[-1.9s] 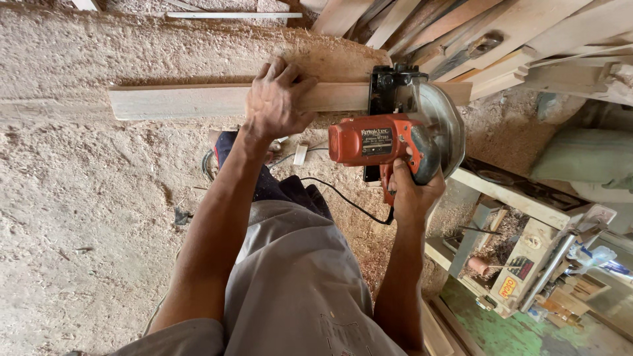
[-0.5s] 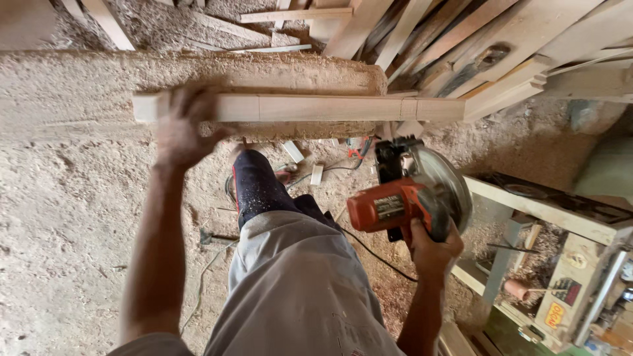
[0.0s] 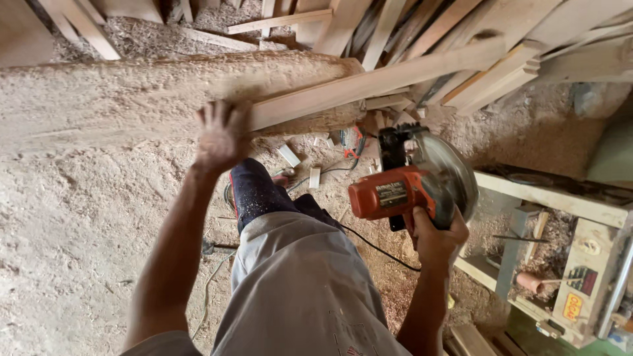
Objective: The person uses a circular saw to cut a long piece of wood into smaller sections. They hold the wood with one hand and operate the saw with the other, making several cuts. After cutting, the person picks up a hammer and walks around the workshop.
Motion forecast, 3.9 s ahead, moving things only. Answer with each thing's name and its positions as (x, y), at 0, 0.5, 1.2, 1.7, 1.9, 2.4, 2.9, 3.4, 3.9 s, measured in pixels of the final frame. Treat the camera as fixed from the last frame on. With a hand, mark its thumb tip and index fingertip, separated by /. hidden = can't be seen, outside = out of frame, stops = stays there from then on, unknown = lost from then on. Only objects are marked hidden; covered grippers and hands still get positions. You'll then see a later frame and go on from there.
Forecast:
red circular saw: (417, 183) (390, 154) (371, 131) (367, 125) (369, 123) (364, 111) (363, 103) (389, 159) (445, 192)
pale wooden strip with pencil marks: (356, 87) (407, 78) (391, 76) (391, 77) (391, 75) (393, 70) (409, 63) (403, 74) (272, 104)
left hand: (251, 132)/(247, 103) (309, 119)/(309, 87) (317, 117)/(312, 87) (320, 117)/(314, 87) (319, 117)/(314, 87) (320, 124)/(312, 88) (323, 120)/(311, 89) (304, 122)/(304, 91) (230, 138)/(208, 90)
right hand: (418, 208)/(425, 198) (390, 178)/(396, 167) (376, 154)/(381, 147) (374, 149)/(378, 142) (376, 148)/(380, 141) (372, 138)/(375, 127) (369, 130)/(375, 116) (393, 183)/(401, 174) (440, 213)/(447, 207)

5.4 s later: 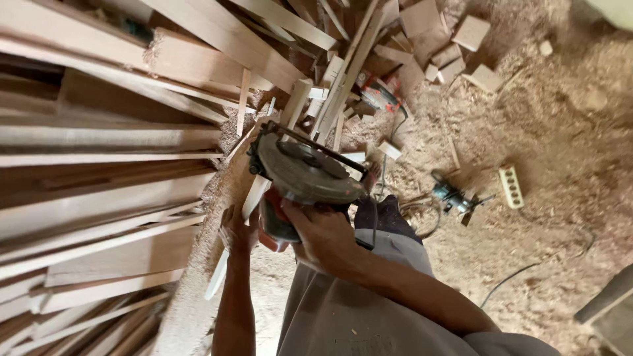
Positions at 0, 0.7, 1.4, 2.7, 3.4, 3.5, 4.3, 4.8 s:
red circular saw: (302, 178) (301, 178) (295, 176) (276, 165) (266, 161) (262, 160) (372, 181) (324, 187)
pale wooden strip with pencil marks: (257, 193) (246, 199) (244, 199) (278, 130) (224, 259) (220, 264) (252, 209) (256, 198)
left hand: (257, 208)/(244, 207) (251, 210)/(245, 208) (259, 207)/(249, 197) (245, 207)/(239, 195) (251, 211)/(235, 195) (258, 210)/(233, 194) (253, 223)/(242, 222) (262, 207)/(248, 205)
right hand: (293, 235)/(283, 202) (287, 234)/(280, 204) (279, 230)/(271, 200) (254, 223)/(250, 191) (238, 217)/(238, 189) (233, 213)/(234, 186) (348, 224)/(351, 195) (309, 240)/(306, 207)

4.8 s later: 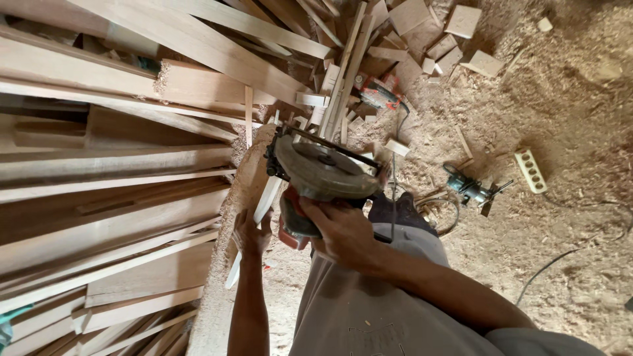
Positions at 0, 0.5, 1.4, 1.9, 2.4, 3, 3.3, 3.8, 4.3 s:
red circular saw: (318, 180) (314, 175) (309, 171) (297, 161) (273, 155) (367, 158) (357, 163) (319, 186) (305, 181)
pale wooden strip with pencil marks: (264, 203) (260, 201) (237, 259) (235, 264) (232, 267) (268, 192) (288, 125) (308, 99) (299, 97)
left hand: (270, 211)/(258, 210) (266, 215)/(254, 204) (272, 214)/(261, 199) (272, 213)/(260, 204) (273, 211)/(260, 206) (253, 248)/(238, 243) (267, 212)/(258, 216) (279, 191)/(267, 193) (279, 198)/(269, 192)
right hand: (309, 233)/(301, 199) (300, 230)/(295, 197) (289, 223)/(285, 194) (281, 212)/(271, 185) (259, 200)/(253, 177) (353, 200)/(352, 171) (351, 206)/(349, 179) (315, 230)/(307, 202) (294, 237)/(285, 204)

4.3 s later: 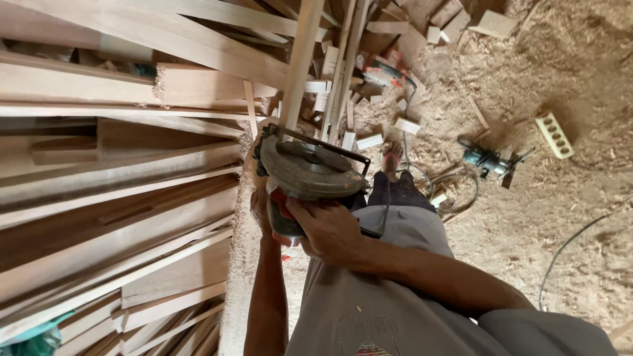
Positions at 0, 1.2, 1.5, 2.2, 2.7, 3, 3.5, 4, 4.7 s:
red circular saw: (307, 176) (292, 172) (286, 170) (266, 168) (354, 170) (438, 161) (458, 203) (479, 305) outside
pale wooden strip with pencil marks: (295, 89) (297, 97) (297, 96) (275, 156) (260, 198) (265, 203) (265, 203) (265, 203) hidden
left hand: (286, 194)/(276, 189) (268, 198)/(272, 186) (267, 199)/(268, 185) (267, 197)/(261, 184) (265, 223)/(242, 220) (394, 201)/(377, 165) (489, 240)/(494, 221) (499, 347)/(509, 337) (384, 340)/(375, 327)
right hand: (302, 233)/(289, 201) (281, 226)/(270, 199) (267, 224)/(265, 196) (256, 217)/(246, 198) (356, 219)/(342, 192) (428, 213)/(405, 199) (477, 265)/(470, 251) (481, 352)/(479, 328) outside

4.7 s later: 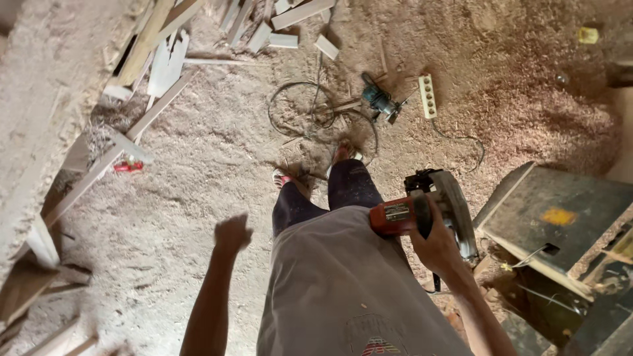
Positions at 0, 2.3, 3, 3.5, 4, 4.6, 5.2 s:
left hand: (252, 230)/(244, 218) (472, 35)/(463, 13) outside unknown
right hand: (413, 228)/(431, 195) (480, 111)/(476, 112) outside outside outside outside outside

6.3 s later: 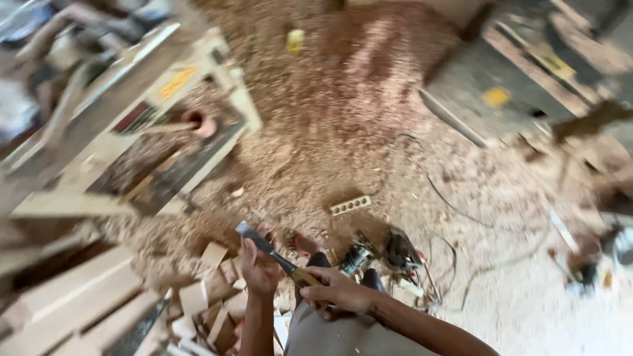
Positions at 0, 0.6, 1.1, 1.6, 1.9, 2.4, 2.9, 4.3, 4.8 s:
wooden-handled chisel: (279, 259) (465, 342) outside outside outside outside outside hidden hidden
left hand: (245, 242)/(249, 226) (442, 304)/(429, 266) (549, 346)/(534, 308) outside/(602, 335) outside outside outside outside outside
right hand: (303, 290)/(295, 282) outside outside outside outside outside outside outside outside

